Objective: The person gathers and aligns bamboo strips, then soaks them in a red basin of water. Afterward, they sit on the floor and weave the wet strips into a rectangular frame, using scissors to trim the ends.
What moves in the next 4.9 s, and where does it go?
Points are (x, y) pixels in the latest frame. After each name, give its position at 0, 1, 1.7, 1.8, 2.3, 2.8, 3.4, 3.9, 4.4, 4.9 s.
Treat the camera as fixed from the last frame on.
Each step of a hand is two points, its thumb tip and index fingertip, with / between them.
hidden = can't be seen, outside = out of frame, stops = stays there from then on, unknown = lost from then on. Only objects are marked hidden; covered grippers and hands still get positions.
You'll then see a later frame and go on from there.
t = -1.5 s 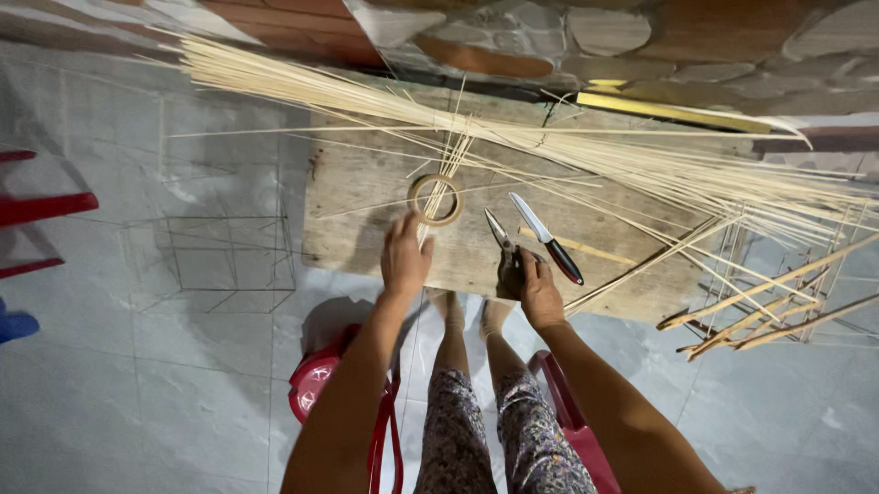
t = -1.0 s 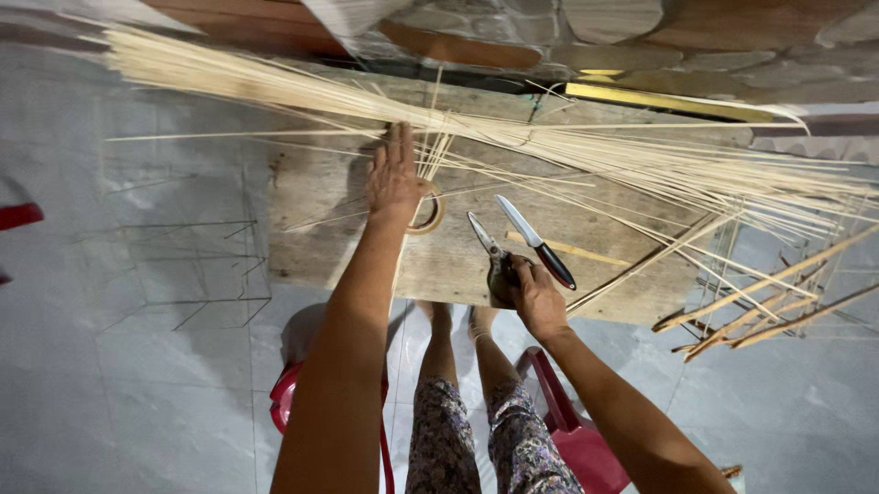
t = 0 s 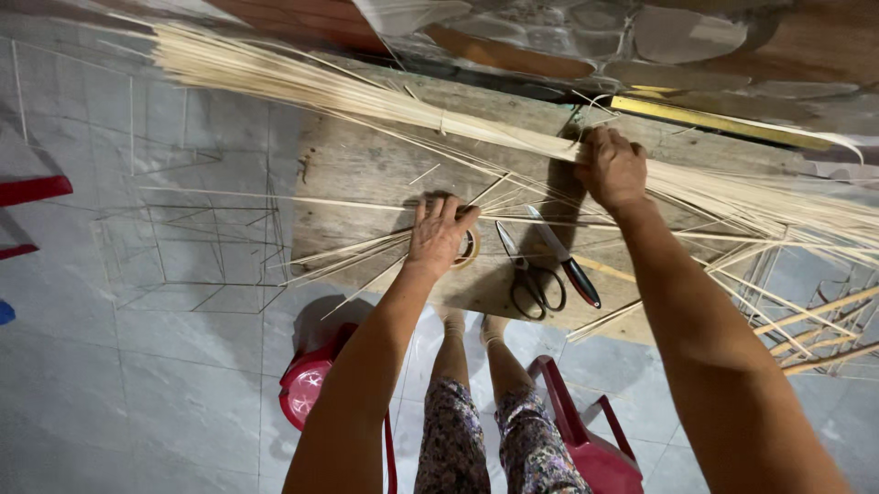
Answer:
large bundle of bamboo strips: (515, 139) (579, 163) (764, 264) outside outside hidden hidden hidden hidden hidden
bunch of short bamboo sticks: (385, 246) outside stops
thin bamboo tie band: (442, 126) (475, 131) (593, 198) (637, 244) outside outside hidden hidden outside hidden
left hand: (455, 231)/(477, 210) (470, 195)/(442, 164) (536, 226)/(519, 172) (554, 287)/(545, 233) outside outside unknown
right hand: (576, 165)/(598, 121) (720, 207)/(727, 161) outside outside outside/(802, 490) outside unknown

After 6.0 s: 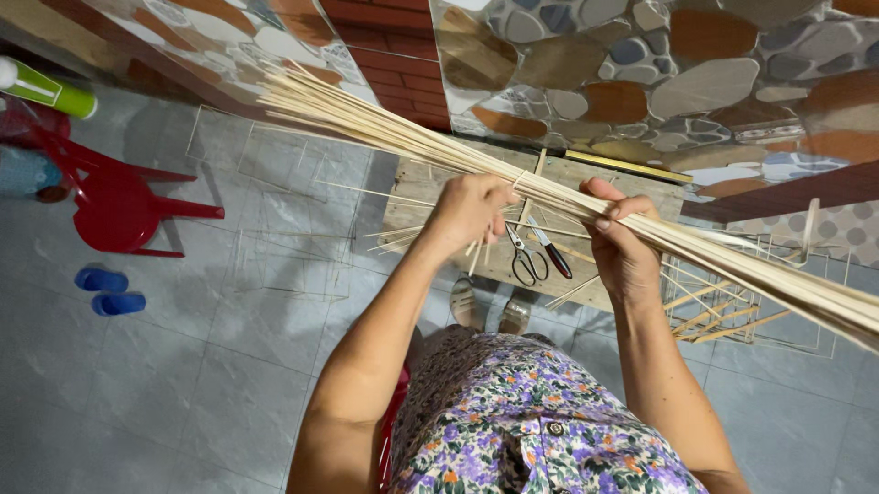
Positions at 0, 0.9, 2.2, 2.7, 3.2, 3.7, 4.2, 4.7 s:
large bundle of bamboo strips: (547, 191) (550, 209) (588, 207) (597, 207) (603, 207) (599, 201) stops
thin bamboo tie band: (516, 181) (430, 114) hidden hidden hidden hidden hidden hidden
left hand: (508, 189)/(515, 200) (495, 159)/(479, 113) (560, 204)/(553, 197) (566, 191)/(569, 178) (566, 195)/(566, 190) (567, 191)/(561, 188) (570, 188)/(564, 177) (580, 204)/(580, 178)
right hand: (602, 221)/(617, 215) (606, 220)/(619, 214) (599, 213)/(597, 203) (598, 211)/(593, 209) (603, 209)/(596, 200) (603, 203)/(601, 195) stops

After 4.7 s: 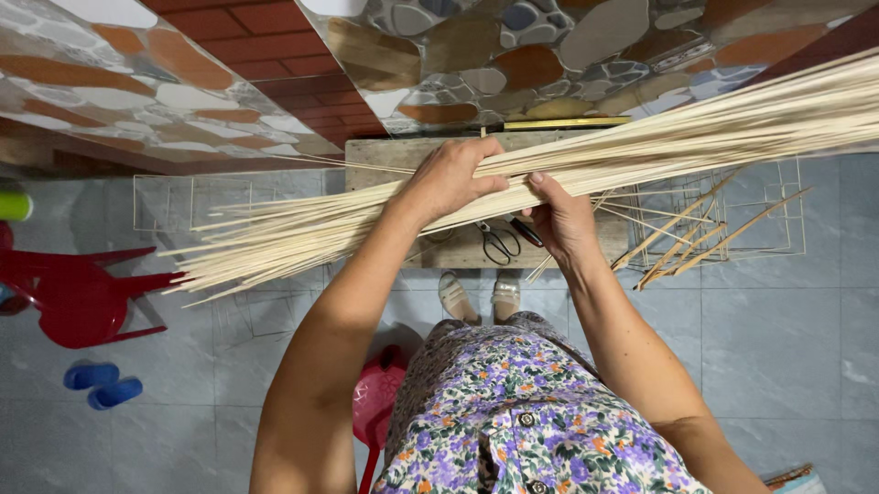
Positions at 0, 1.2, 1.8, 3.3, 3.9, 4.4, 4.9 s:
large bundle of bamboo strips: (522, 176) (529, 171) (527, 167) (525, 188) (564, 182) (518, 143) (503, 88)
small bundle of bamboo strips: hidden hidden hidden (516, 147) (520, 266) (488, 283) (489, 281)
left hand: (506, 184)/(499, 158) (516, 161)/(506, 149) (516, 165)/(501, 156) (507, 160)/(489, 150) (584, 261)/(574, 259) (535, 285)/(528, 272) (531, 275)/(524, 270)
right hand: (536, 174)/(534, 168) (547, 169)/(542, 166) (545, 162)/(544, 151) (535, 173)/(535, 167) (576, 169)/(576, 167) (538, 120)/(537, 118) (592, 35)/(592, 45)

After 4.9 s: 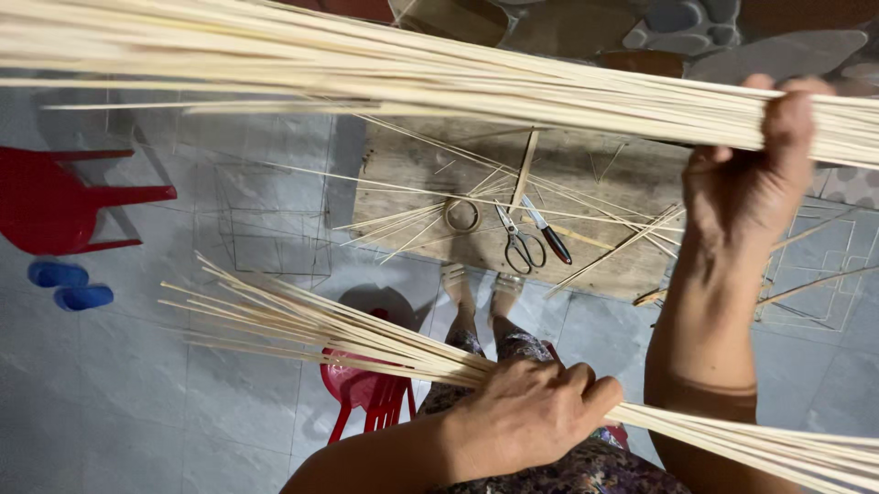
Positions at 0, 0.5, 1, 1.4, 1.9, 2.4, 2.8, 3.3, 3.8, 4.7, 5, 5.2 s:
large bundle of bamboo strips: (604, 103) (543, 121) (553, 150) (568, 138) stops
small bundle of bamboo strips: (543, 388) (518, 365) (501, 318) (516, 287) (560, 300) (670, 400) outside outside outside (732, 468) (773, 466) (806, 490)
left hand: (601, 402)/(592, 389) (560, 380)/(561, 362) (537, 321)/(526, 312) (530, 288)/(518, 285) (527, 312)/(517, 301) (581, 464)/(606, 443) (675, 361)/(694, 381) (766, 410)/(757, 440) (758, 356)/(755, 353) (614, 274)/(614, 282) (636, 281)/(639, 282) (659, 270)/(665, 272)
right hand: (796, 105)/(784, 115) (611, 108)/(608, 106) (562, 132)/(557, 134) (556, 170)/(548, 174) (638, 297)/(609, 236) (854, 454)/(793, 452) outside outside outside outside outside outside

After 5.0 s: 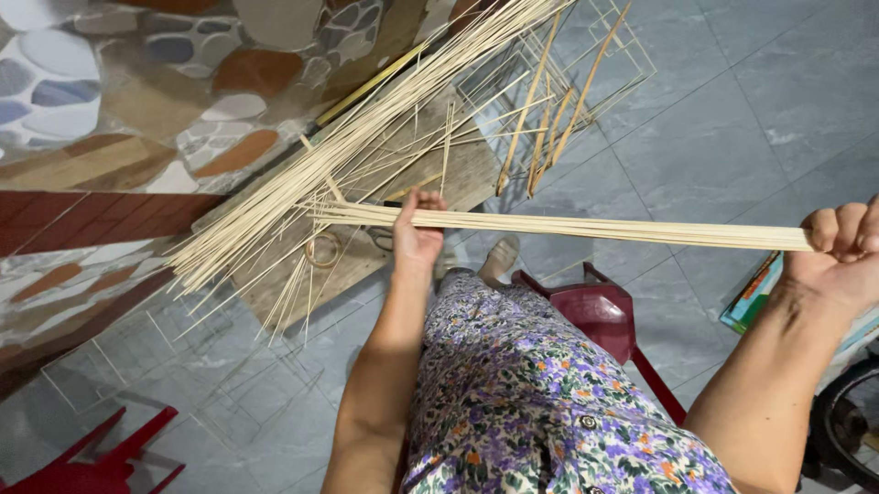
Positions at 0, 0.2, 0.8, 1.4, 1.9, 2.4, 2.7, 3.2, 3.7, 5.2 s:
small bundle of bamboo strips: (604, 229) (617, 228) (716, 258) outside outside outside outside outside outside outside
left hand: (410, 194)/(416, 192) (396, 176)/(405, 174) (639, 133)/(640, 115) outside outside outside outside outside outside outside
right hand: outside/(868, 255) outside outside outside outside outside outside outside outside outside

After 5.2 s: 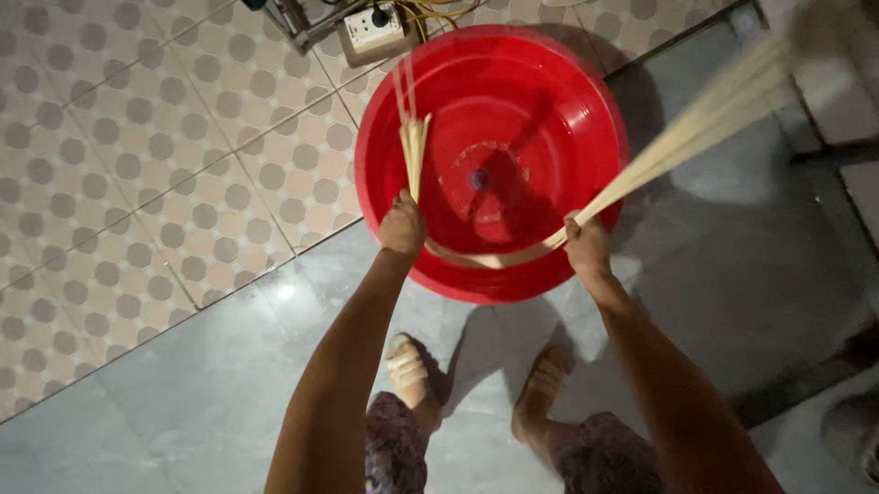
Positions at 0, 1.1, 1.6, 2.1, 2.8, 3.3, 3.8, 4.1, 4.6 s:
small bundle of bamboo strips: (501, 261) (526, 175) (522, 174) (536, 163) (549, 147) (542, 134) (550, 134) (543, 135) (555, 157)
left hand: (416, 208)/(406, 199) (429, 180)/(423, 170) (459, 117)/(483, 84) (459, 113)/(461, 77) (439, 145)/(435, 126) (440, 165)/(434, 140) (442, 179)/(435, 158) (440, 175)/(430, 156) (481, 168)/(488, 175)
right hand: (569, 219)/(568, 219) (537, 189)/(545, 181) (532, 189)/(541, 186) (554, 174)/(560, 177) (554, 177)/(563, 169) (546, 180)/(565, 144) (546, 173)/(564, 145) (547, 156)/(552, 154) (492, 170)/(482, 168)

